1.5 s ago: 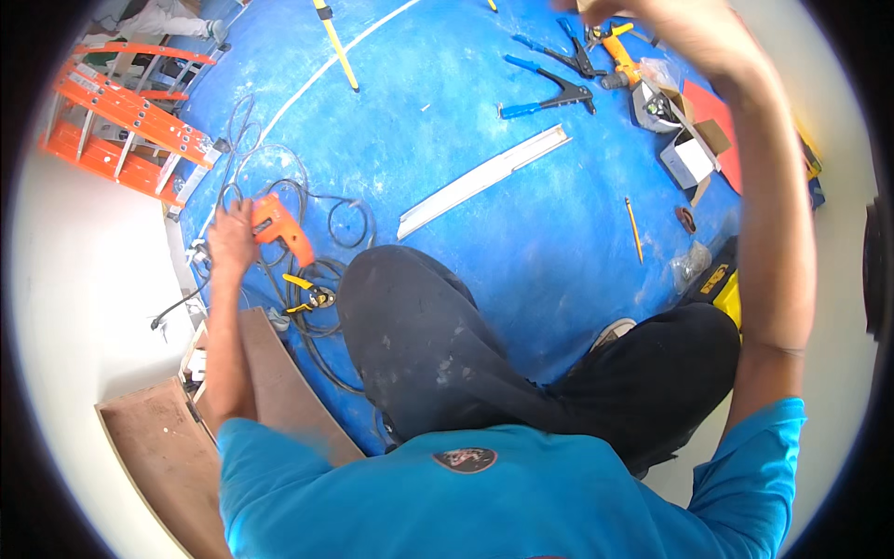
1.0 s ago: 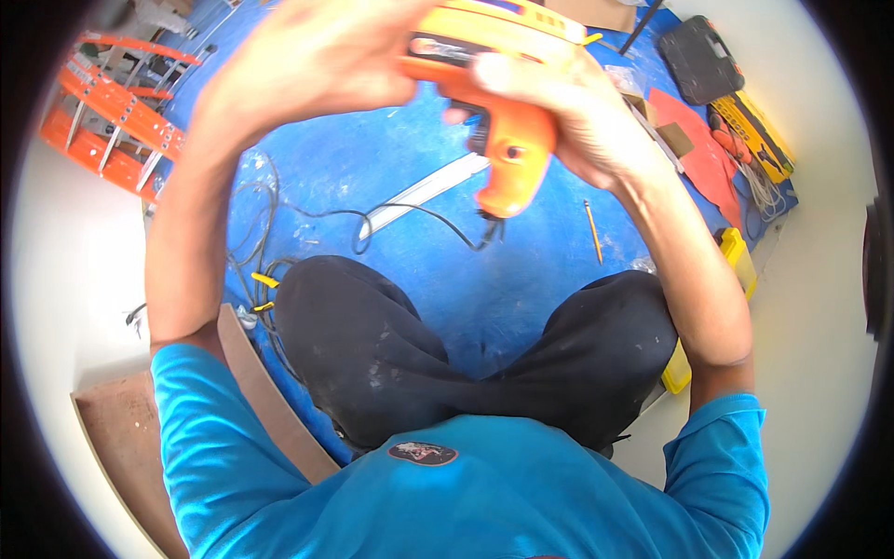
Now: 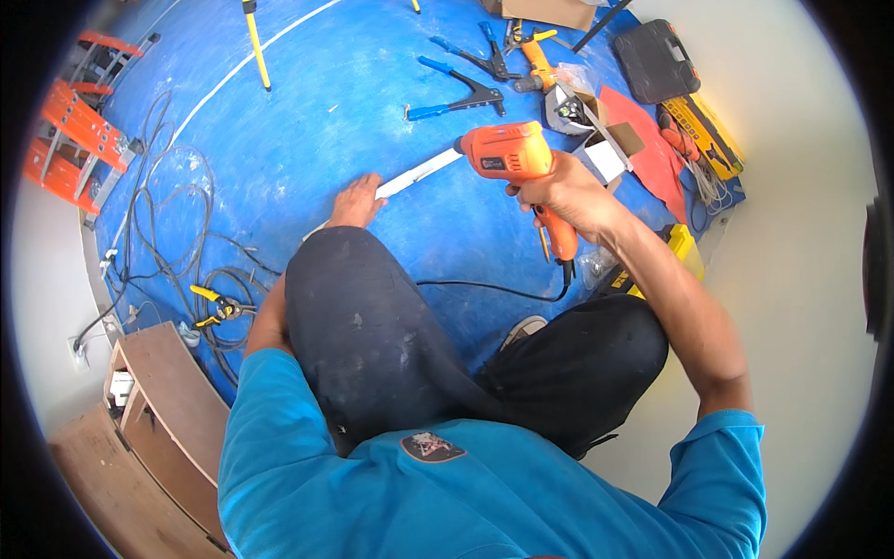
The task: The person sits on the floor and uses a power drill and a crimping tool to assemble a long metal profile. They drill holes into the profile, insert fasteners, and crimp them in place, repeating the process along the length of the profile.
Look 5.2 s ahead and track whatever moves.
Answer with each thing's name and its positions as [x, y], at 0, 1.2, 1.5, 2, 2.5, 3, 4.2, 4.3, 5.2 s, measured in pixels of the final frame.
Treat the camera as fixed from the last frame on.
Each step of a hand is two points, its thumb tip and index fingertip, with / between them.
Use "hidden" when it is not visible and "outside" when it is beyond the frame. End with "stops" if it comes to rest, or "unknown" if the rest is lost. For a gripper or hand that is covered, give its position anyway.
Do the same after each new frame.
orange corded power drill: [514, 157] [488, 147] [504, 159] [514, 254] [499, 186] [450, 184] [432, 188] [430, 187] [436, 204]
long silver metal profile: [395, 184] [399, 198] [403, 198] [414, 202] [409, 213] [396, 216] stops
left hand: [386, 199]/[376, 184] [403, 216]/[403, 189] [397, 212]/[400, 187] [388, 221]/[391, 187] [402, 225]/[399, 196] stops
right hand: [524, 200]/[510, 178] [498, 172]/[492, 165] [510, 179]/[498, 175] [522, 278]/[508, 262] [510, 211]/[502, 198] [464, 206]/[461, 196] [457, 193]/[471, 200] [461, 191]/[472, 196] [451, 186]/[462, 193]

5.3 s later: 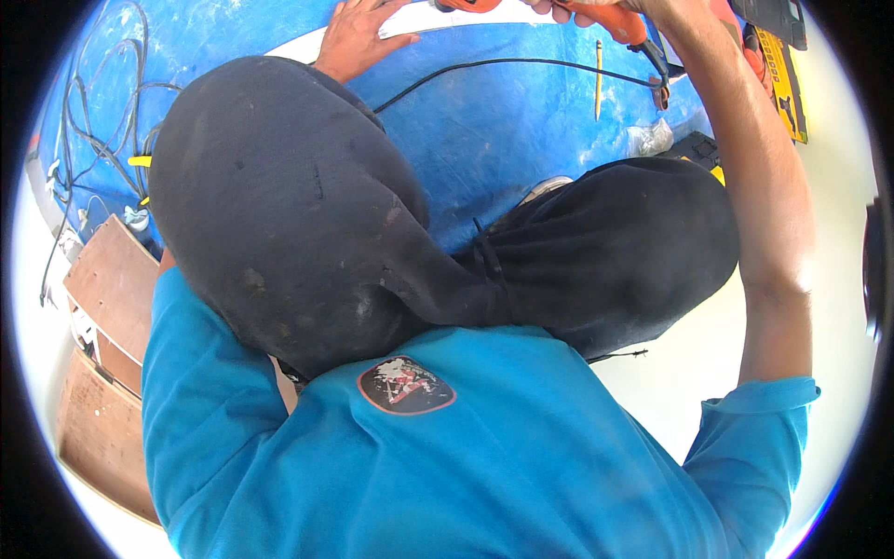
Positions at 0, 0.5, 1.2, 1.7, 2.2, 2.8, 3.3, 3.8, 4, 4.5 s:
orange corded power drill: [482, 6] [474, 6] outside outside outside outside [645, 27] [537, 73] [537, 76] [536, 83]
long silver metal profile: [405, 20] [408, 19] [406, 21] [399, 24] [394, 23] [397, 22] outside outside outside [349, 6]
left hand: [407, 37]/[403, 0] [413, 38]/[405, 1] [413, 36]/outside [411, 37]/[404, 1] [413, 38]/[404, 3] [413, 40]/[407, 2] [378, 20]/outside outside outside outside
right hand: outside/[550, 4] outside/[530, 7] [531, 4]/[528, 4] [518, 16]/outside [523, 20]/[508, 6] [522, 14]/outside [642, 63]/[627, 44] [525, 96]/[510, 89] [518, 105]/[503, 100] [557, 116]/[553, 120]

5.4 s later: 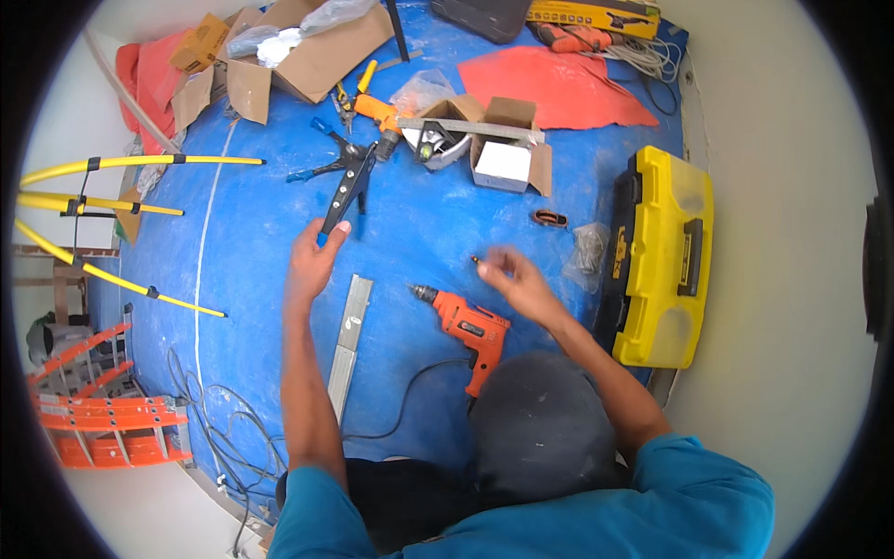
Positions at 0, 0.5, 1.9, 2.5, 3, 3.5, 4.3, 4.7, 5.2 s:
black hand riveter with blue handles: [351, 189] [515, 249] [434, 202] [422, 200] [277, 174] [269, 197] [273, 187] [293, 183] [250, 156]
small metal rivet: hidden hidden hidden hidden [258, 129] [222, 189] [239, 172] hidden hidden
left hand: [346, 229]/[335, 231] [472, 287]/[472, 270] [430, 215]/[428, 221] [427, 213]/[424, 221] [282, 195]/[274, 211] [263, 237]/[244, 249] [273, 234]/[245, 241] [291, 226]/[262, 232] [147, 233]/[239, 230]
right hand: [480, 269]/[488, 255] [522, 252]/[509, 270] [454, 84]/[455, 85] [440, 98]/[436, 100] [259, 134]/[272, 121] [215, 181]/[232, 160] [237, 167]/[253, 147] [280, 176]/[274, 158] [217, 261]/[248, 189]

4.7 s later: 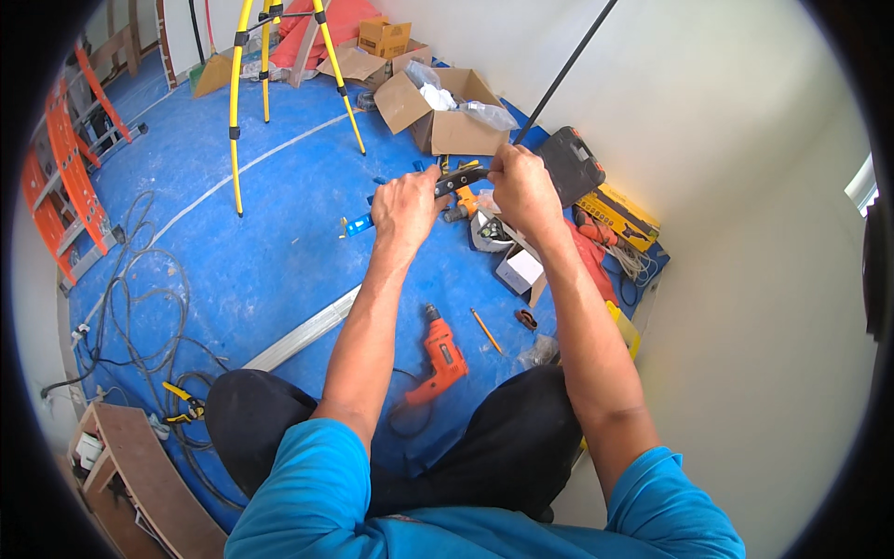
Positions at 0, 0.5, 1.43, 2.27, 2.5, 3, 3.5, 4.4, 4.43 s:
long silver metal profile: [316, 326] [316, 326] [330, 313] [322, 128] [332, 126] [326, 129] [332, 130] [335, 140] [336, 140]
black hand riveter with blue handles: [450, 183] [480, 153] [481, 172] [396, 194] [389, 191] [386, 184] [386, 181] [392, 192] [393, 192]
left hand: [447, 199]/[429, 186] [458, 125]/[453, 173] [330, 331]/[315, 297] [296, 113]/[316, 106] [296, 104]/[328, 97] [275, 104]/[330, 105] [290, 104]/[335, 107] [289, 108]/[340, 114] [290, 108]/[340, 114]
right hand: [492, 175]/[495, 167] [485, 173]/[452, 162] [486, 149]/[462, 155] [374, 207]/[372, 216] [365, 201]/[365, 213] [369, 187]/[367, 214] [367, 190]/[371, 212] [367, 206]/[382, 216] [366, 204]/[380, 218]

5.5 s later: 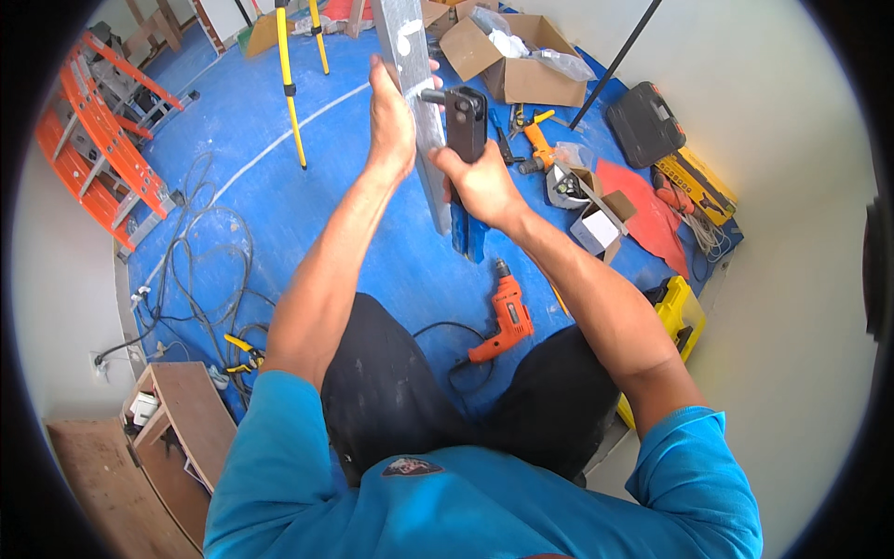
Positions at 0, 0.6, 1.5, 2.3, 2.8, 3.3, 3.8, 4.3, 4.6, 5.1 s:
long silver metal profile: [418, 95] [408, 106] [407, 114] [463, 63] [497, 6] [522, 20] outside outside [489, 4] [515, 6]
black hand riveter with blue handles: [467, 137] [452, 157] [452, 153] [495, 108] [521, 62] [539, 74] [524, 60] [515, 60] [515, 70] [544, 65]
left hand: [372, 58]/[428, 60] [369, 63]/[422, 74] [366, 74]/[418, 89] [444, 103]/[403, 86] [506, 175]/[465, 109] [510, 172]/[479, 113] [451, 108]/[453, 101] [524, 190]/[480, 100] [521, 195]/[483, 119] [535, 167]/[504, 115]
right hand: [432, 155]/[440, 173] [424, 161]/[428, 172] [438, 162]/[432, 170] [464, 118]/[465, 126] [487, 88]/[482, 88] [501, 81]/[491, 94] [503, 81]/[492, 76] [485, 79]/[478, 79] [475, 90]/[485, 95] [509, 70]/[507, 93]

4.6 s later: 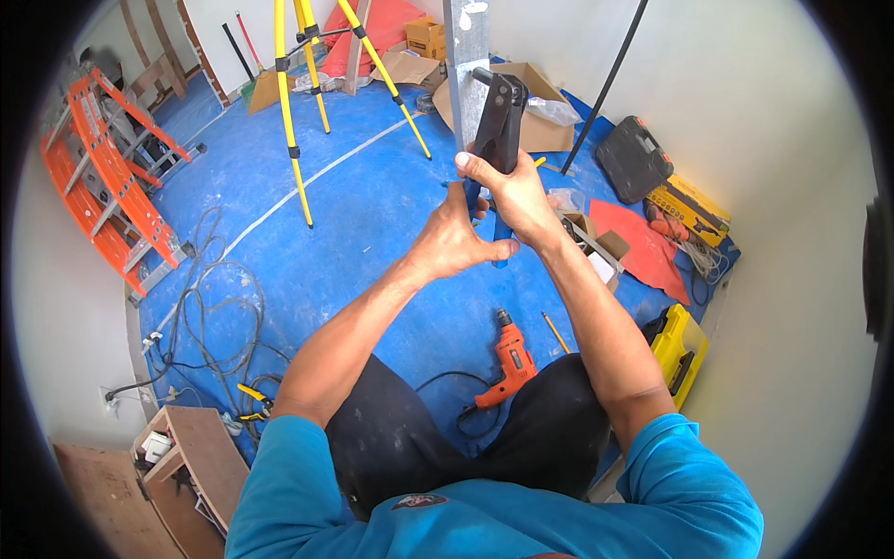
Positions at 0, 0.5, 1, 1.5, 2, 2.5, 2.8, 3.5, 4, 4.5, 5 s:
long silver metal profile: [469, 70] [493, 69] [475, 61] [481, 46] [442, 81] [465, 62] [487, 63] [428, 187] [428, 187] [421, 234] [496, 190]
black hand riveter with blue handles: [497, 133] [529, 127] [515, 124] [524, 119] [485, 143] [509, 124] [522, 121] [541, 147] [566, 290] [541, 379] [547, 365]
left hand: [512, 250]/[473, 180] [522, 223]/[492, 176] [463, 177]/[455, 152] [466, 180]/[458, 163] [389, 58]/[448, 34] [472, 169]/[406, 96] [498, 239]/[446, 163] [491, 227]/[463, 198] [364, 249]/[350, 239] [427, 258]/[409, 258] [441, 253]/[440, 234]
right hand: [461, 158]/[472, 159] [491, 135]/[492, 156] [484, 143]/[475, 144] [495, 146]/[476, 133] [470, 171]/[461, 161] [462, 146]/[465, 148] [471, 135]/[469, 134] [492, 140]/[494, 161] [552, 320]/[559, 300] [527, 402]/[561, 379] [512, 189]/[515, 196]

